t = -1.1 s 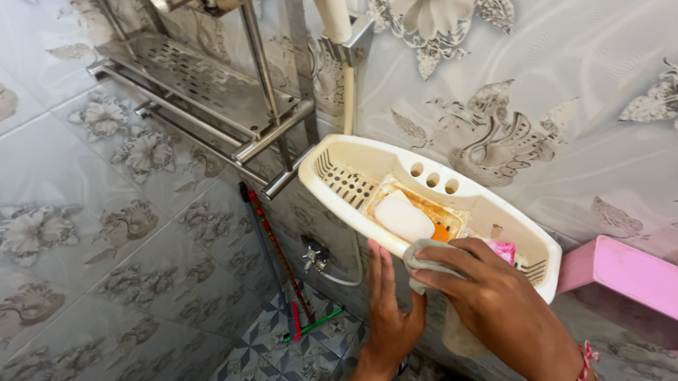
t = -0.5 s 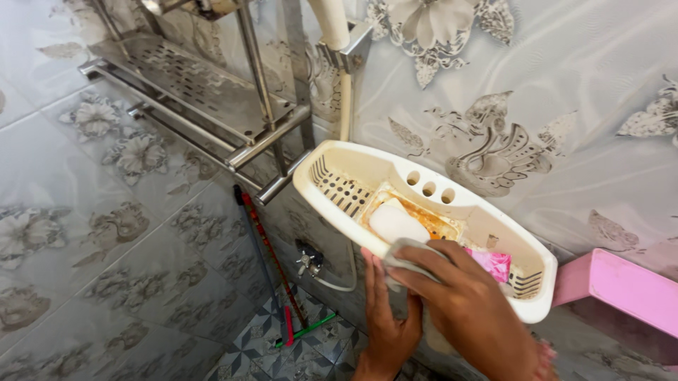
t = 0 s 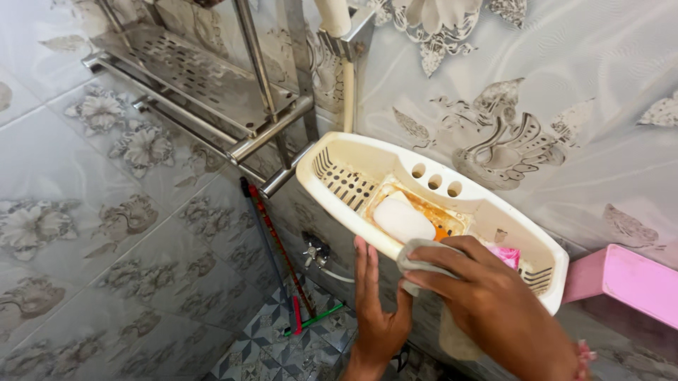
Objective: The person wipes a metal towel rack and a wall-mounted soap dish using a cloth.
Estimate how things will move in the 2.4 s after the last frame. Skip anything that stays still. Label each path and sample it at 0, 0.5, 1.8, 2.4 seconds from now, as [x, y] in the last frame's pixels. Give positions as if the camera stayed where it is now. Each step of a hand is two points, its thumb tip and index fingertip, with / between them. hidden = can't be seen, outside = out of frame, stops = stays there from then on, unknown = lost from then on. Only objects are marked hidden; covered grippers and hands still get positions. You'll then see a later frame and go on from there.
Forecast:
grey cleaning cloth: [432, 277] [401, 275] [380, 378] [355, 297]
left hand: [399, 282]/[368, 249] [374, 293]/[347, 261] outside/[394, 363] [366, 308]/[327, 270]
right hand: [442, 298]/[407, 277] [426, 305]/[391, 280] [407, 333]/[384, 331] [437, 307]/[441, 299]

